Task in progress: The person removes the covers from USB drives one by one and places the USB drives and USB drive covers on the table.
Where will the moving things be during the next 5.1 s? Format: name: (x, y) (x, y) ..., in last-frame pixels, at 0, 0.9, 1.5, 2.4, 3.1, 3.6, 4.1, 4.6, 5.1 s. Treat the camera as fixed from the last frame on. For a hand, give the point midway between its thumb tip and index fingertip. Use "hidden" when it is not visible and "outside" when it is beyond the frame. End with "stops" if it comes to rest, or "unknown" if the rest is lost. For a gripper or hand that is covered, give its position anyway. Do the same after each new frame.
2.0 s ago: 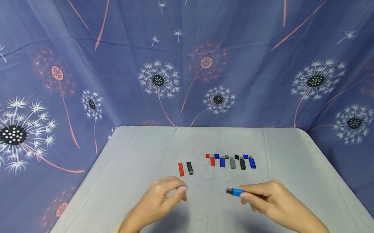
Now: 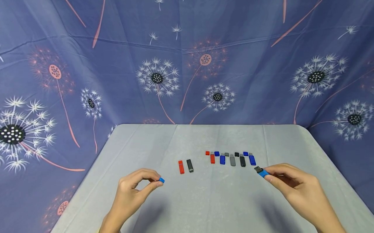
light blue USB drive: (262, 172) (242, 157) (232, 151) (225, 148) (218, 147) (214, 146) (211, 146) (208, 146) (208, 148)
light blue USB cap: (162, 181) (167, 164) (170, 158) (179, 152) (185, 147) (190, 145) stops
left hand: (163, 185) (169, 166) (172, 160) (181, 154) (188, 149) (194, 146) (197, 143) stops
right hand: (270, 175) (248, 159) (239, 153) (230, 150) (223, 148) (219, 147) (216, 147) (213, 147) (212, 148)

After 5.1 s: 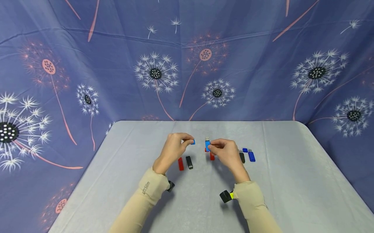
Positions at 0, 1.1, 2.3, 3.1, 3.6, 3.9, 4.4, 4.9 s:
light blue USB drive: (207, 145) (207, 148) (208, 149) (205, 153) (203, 155) stops
light blue USB cap: (193, 142) (193, 146) (195, 148) (198, 149) stops
left hand: (198, 141) (198, 144) (200, 147) (203, 148) stops
right hand: (212, 146) (211, 149) (212, 150) (209, 154) (209, 157) (211, 157) (209, 157) (205, 154)

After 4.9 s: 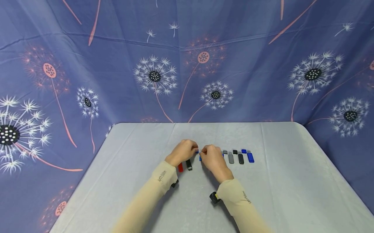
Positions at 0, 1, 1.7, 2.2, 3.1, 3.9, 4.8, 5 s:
black USB drive: (189, 166) (189, 166) (188, 163) (187, 163) (212, 170) (219, 175) (217, 184) (218, 185)
black USB cap: (188, 159) (188, 159) (187, 159) (186, 159) (207, 168) (213, 172) (209, 182) (210, 185)
left hand: (201, 149) (185, 164) (172, 175) (171, 176) (195, 174) (221, 174) (220, 186) (221, 188)
right hand: (204, 155) (210, 161) (191, 166) (190, 165) (215, 174) (223, 178) (219, 186) (219, 188)

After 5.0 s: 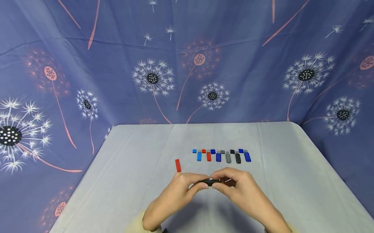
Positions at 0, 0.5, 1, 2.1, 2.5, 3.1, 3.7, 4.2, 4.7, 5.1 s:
black USB drive: (213, 183) (216, 187) (214, 185) (217, 187) (217, 186) (217, 187) (217, 188) (238, 172) (256, 159) (251, 155)
black USB cap: (205, 182) (208, 186) (205, 183) (206, 187) (207, 186) (207, 187) (206, 188) (166, 174) (170, 180) (172, 171)
left hand: (216, 186) (217, 188) (215, 191) (214, 195) (214, 195) (213, 194) (212, 196) (177, 182) (177, 182) (178, 176)
right hand: (214, 185) (212, 188) (213, 188) (213, 192) stops

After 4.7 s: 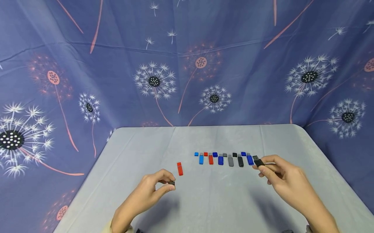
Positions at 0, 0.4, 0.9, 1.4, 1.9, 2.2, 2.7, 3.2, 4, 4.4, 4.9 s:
black USB drive: (259, 162) (254, 158) (251, 153) (243, 150) (233, 149) (225, 149) (216, 150) (206, 151) (198, 153) (195, 156) (192, 159)
black USB cap: (172, 184) (173, 175) (170, 167) (168, 153) (172, 145) (176, 142) (180, 142) (184, 143) (187, 145) (188, 147) (188, 151)
left hand: (179, 186) (180, 179) (176, 168) (172, 154) (177, 145) (180, 143) (185, 142) (188, 143) (192, 144) (193, 146) (192, 151)
right hand: (264, 165) (259, 161) (256, 155) (249, 152) (237, 150) (230, 150) (221, 151) (210, 151) (202, 153) (198, 156) (195, 158)

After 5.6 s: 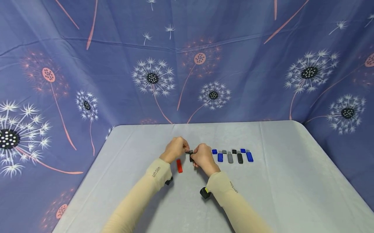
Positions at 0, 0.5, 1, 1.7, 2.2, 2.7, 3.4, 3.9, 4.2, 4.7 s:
left hand: (192, 152) (192, 151) (192, 151) (192, 150) (191, 155) (182, 162) (164, 176) (159, 179) (159, 179) (166, 177)
right hand: (196, 156) (196, 156) (196, 158) (196, 159) (202, 161) (207, 161) (191, 167) (184, 170) (182, 171) (182, 174)

